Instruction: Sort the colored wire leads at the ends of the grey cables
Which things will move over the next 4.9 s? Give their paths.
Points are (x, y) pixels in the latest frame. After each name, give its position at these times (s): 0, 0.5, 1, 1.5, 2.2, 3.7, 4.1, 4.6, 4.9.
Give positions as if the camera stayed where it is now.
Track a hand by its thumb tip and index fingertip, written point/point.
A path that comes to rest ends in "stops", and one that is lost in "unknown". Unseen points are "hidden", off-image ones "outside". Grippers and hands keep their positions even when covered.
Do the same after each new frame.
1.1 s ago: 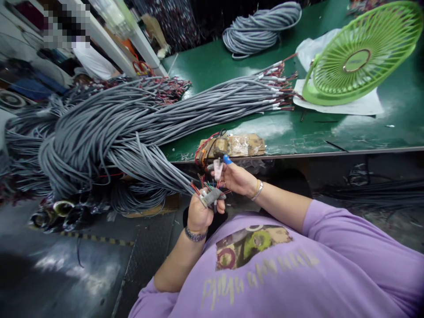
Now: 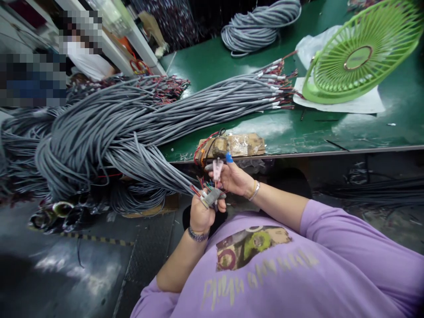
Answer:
right hand: (224, 154)/(212, 169) (222, 157)/(215, 173) (219, 154)/(212, 168) (219, 162)/(215, 170) (219, 155)/(213, 168) (214, 189)/(219, 191) (214, 189)/(217, 191) (217, 186)/(223, 186) (216, 188)/(221, 188)

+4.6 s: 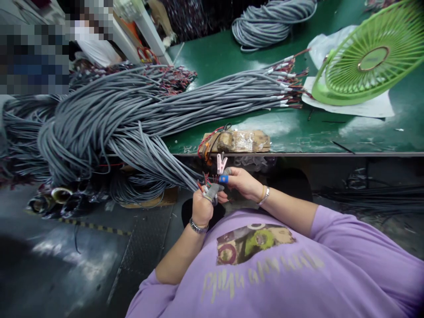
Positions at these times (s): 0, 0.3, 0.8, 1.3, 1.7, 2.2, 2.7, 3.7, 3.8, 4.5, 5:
bunch of grey cables with colored leads: (171, 165) (171, 166) (169, 166) (170, 165) (171, 166) (172, 166) (173, 165) (173, 167) (172, 167) (167, 168) (168, 174)
left hand: (218, 184)/(221, 189) (218, 187)/(220, 194) (213, 185)/(219, 191) (216, 180)/(222, 187) (219, 182)/(223, 189) (218, 181)/(224, 186) (219, 181)/(224, 187) (220, 182)/(221, 186) (219, 182)/(221, 186) (212, 184)/(219, 186) (230, 201)/(232, 201)
right hand: (219, 180)/(225, 180) (219, 181)/(223, 183) (228, 159)/(226, 168) (226, 150)/(215, 165) (229, 149)/(217, 163) (224, 156)/(220, 166) (226, 150)/(218, 161) (221, 152)/(217, 161) (223, 152)/(217, 161) (232, 176)/(229, 176) (229, 194)/(229, 194)

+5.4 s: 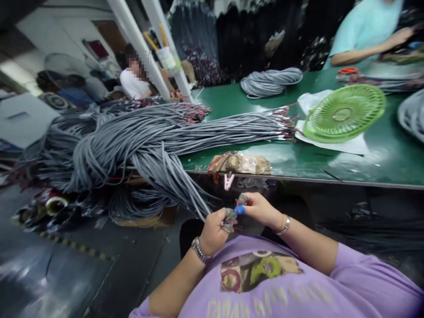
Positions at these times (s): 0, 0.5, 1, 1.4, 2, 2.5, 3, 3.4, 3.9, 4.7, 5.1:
left hand: (232, 220)/(235, 224) (233, 221)/(232, 222) (222, 206)/(224, 213) (227, 208)/(229, 216) (220, 205)/(223, 210) (222, 208)/(224, 218) (219, 205)/(221, 213) (219, 206)/(221, 214) (219, 205)/(222, 211) (221, 206)/(222, 214) (224, 206)/(225, 216)
right hand: (234, 214)/(240, 210) (225, 208)/(234, 207) (232, 200)/(231, 202) (224, 204)/(227, 203) (225, 203)/(230, 204) (221, 204)/(224, 204) (223, 204)/(224, 203) (225, 203)/(226, 203) (229, 204)/(230, 206) (232, 194)/(232, 197) (230, 196)/(230, 191)

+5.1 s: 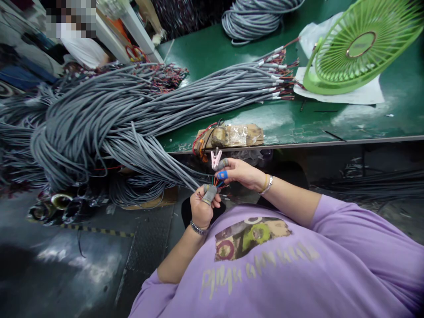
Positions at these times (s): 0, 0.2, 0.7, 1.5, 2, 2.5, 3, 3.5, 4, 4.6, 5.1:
left hand: (214, 187)/(216, 195) (216, 186)/(219, 196) (216, 186)/(218, 196) (214, 185)/(216, 196) (216, 187)/(218, 197) (215, 186)/(217, 196) (211, 186)/(214, 194) (208, 185)/(211, 191) (210, 179)/(214, 186) (216, 178)/(218, 186) (216, 177)/(218, 185)
right hand: (218, 176)/(219, 170) (220, 180)/(221, 170) (223, 183)/(222, 181) (226, 183)/(225, 180) (214, 185)/(221, 183) (215, 182)/(221, 182) (215, 182)/(220, 182) (218, 192)/(225, 193) (214, 148)/(208, 163) (215, 146)/(211, 158) (215, 144)/(211, 158)

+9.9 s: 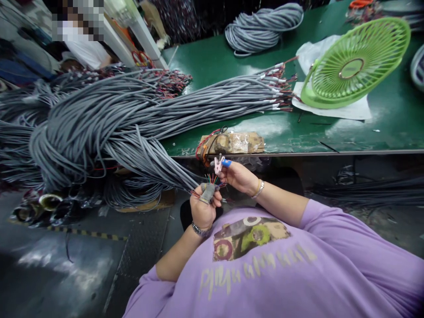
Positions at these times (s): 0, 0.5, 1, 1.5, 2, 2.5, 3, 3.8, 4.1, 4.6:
left hand: (212, 185)/(215, 191) (214, 182)/(217, 187) (213, 184)/(216, 191) (211, 182)/(213, 188) (216, 182)/(216, 188) (215, 183)/(217, 189) (216, 182)/(217, 187) (213, 189)/(216, 195) (224, 193)/(224, 200) (217, 185)/(220, 192)
right hand: (221, 160)/(217, 167) (220, 155)/(216, 163) (225, 153)/(215, 164) (221, 157)/(217, 166) (219, 154)/(216, 162) (220, 153)/(216, 162) (220, 153)/(215, 162) (223, 182)/(218, 182) (219, 189)/(220, 189) (222, 188)/(220, 183)

